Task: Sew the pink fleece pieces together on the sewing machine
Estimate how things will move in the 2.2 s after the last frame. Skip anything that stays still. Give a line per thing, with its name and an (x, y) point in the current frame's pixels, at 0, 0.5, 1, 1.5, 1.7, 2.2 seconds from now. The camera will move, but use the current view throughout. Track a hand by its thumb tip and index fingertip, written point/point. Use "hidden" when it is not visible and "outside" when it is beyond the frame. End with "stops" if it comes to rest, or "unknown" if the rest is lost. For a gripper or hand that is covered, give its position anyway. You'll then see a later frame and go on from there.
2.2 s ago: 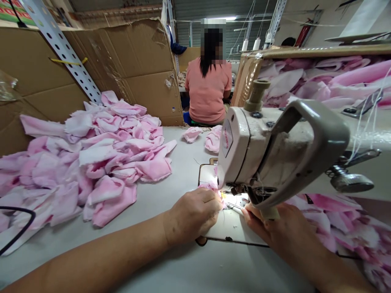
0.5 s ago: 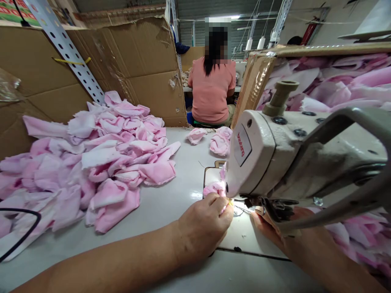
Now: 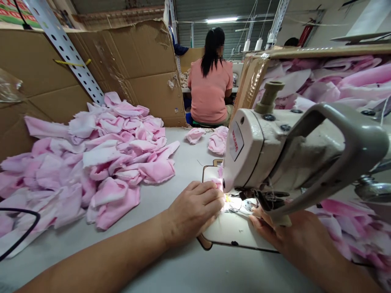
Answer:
left hand: (219, 209)/(223, 209) (223, 215)/(230, 213) (221, 217)/(229, 214) unknown
right hand: (259, 216)/(255, 211) (260, 217)/(260, 227) (259, 215)/(261, 227) (259, 213)/(258, 219) (260, 212)/(256, 215) (261, 217)/(261, 220)

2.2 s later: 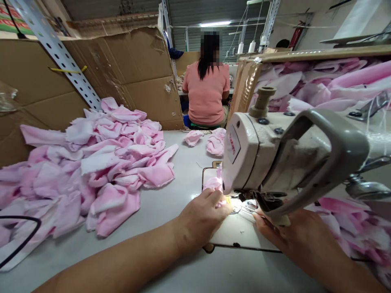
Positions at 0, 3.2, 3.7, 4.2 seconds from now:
pink fleece piece: (214, 186) (222, 174) (222, 174) hidden
pink fleece piece: (192, 138) (189, 131) (203, 149) (225, 180)
left hand: (220, 212)/(227, 214) (203, 135)/(202, 120) (217, 151)/(213, 144) (229, 178)/(227, 175)

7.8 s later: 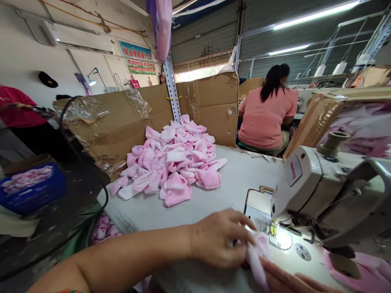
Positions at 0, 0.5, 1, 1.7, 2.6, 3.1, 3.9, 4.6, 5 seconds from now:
pink fleece piece: (258, 252) (255, 254) (253, 256) (255, 253) (255, 250) (264, 250) (266, 236) stops
pink and white fleece piece: (208, 178) (209, 178) (224, 216) (225, 209) (217, 183) (213, 177) stops
left hand: (245, 244)/(254, 242) (205, 183)/(209, 183) (211, 201)/(214, 191) (233, 201)/(230, 207) (218, 195)/(224, 200) (265, 263)/(268, 270) (268, 250)/(269, 249) (267, 252)/(271, 249) (268, 248)/(269, 248)

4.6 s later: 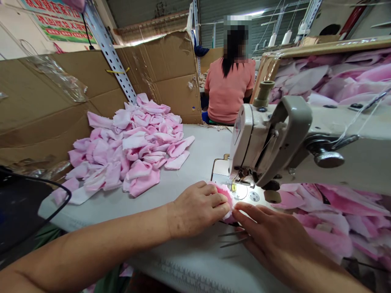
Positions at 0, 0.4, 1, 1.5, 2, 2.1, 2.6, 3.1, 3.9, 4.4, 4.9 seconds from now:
right hand: (247, 229)/(232, 215) (245, 229)/(232, 213) (245, 230)/(232, 213) (244, 230)/(233, 216) (242, 230)/(233, 219) (242, 231)/(234, 222) (242, 230)/(232, 218) (239, 228)/(232, 217) stops

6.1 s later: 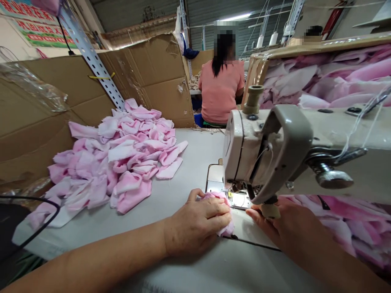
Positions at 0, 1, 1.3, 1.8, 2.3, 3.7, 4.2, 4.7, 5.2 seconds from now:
metal tweezers: (240, 208) (240, 200) (240, 200) (241, 199) (243, 200) (242, 207) (241, 211) (238, 204) (236, 206)
pink fleece piece: (220, 212) (224, 207) (226, 208) (226, 208) (226, 207) (224, 204) (226, 203) (223, 193) (220, 184)
left hand: (217, 227)/(236, 224) (222, 220)/(230, 216) (223, 219)/(231, 212) (225, 218)/(233, 209) (222, 217)/(234, 208) (219, 203)/(227, 210) (225, 209)/(233, 214) unknown
right hand: (253, 210)/(257, 216) (256, 204)/(257, 207) (256, 204)/(259, 206) (259, 206)/(255, 204) (264, 212)/(264, 214) (256, 208)/(263, 220) (254, 210)/(257, 220) (253, 206)/(255, 213) (247, 207)/(252, 220)

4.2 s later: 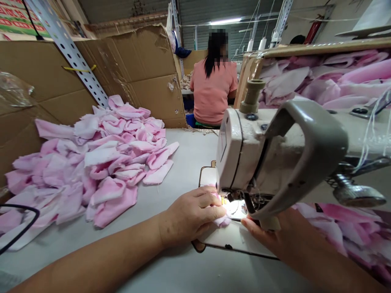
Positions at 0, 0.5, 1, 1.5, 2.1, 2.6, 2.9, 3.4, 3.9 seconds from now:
metal tweezers: (236, 219) (233, 211) (231, 214) (229, 215) (230, 214) (230, 214) (231, 214) (231, 221) (231, 224)
pink fleece piece: (220, 212) (217, 200) (214, 190) (213, 190) (214, 190) (213, 188) (212, 189) (212, 201) (214, 205)
right hand: (250, 217)/(253, 228) (248, 212)/(250, 220) (242, 214)/(248, 228) (239, 218)/(243, 227) (242, 219)/(245, 227) (244, 221)/(247, 231) (245, 219)/(248, 233) (238, 220)/(250, 237) (240, 222)/(253, 239)

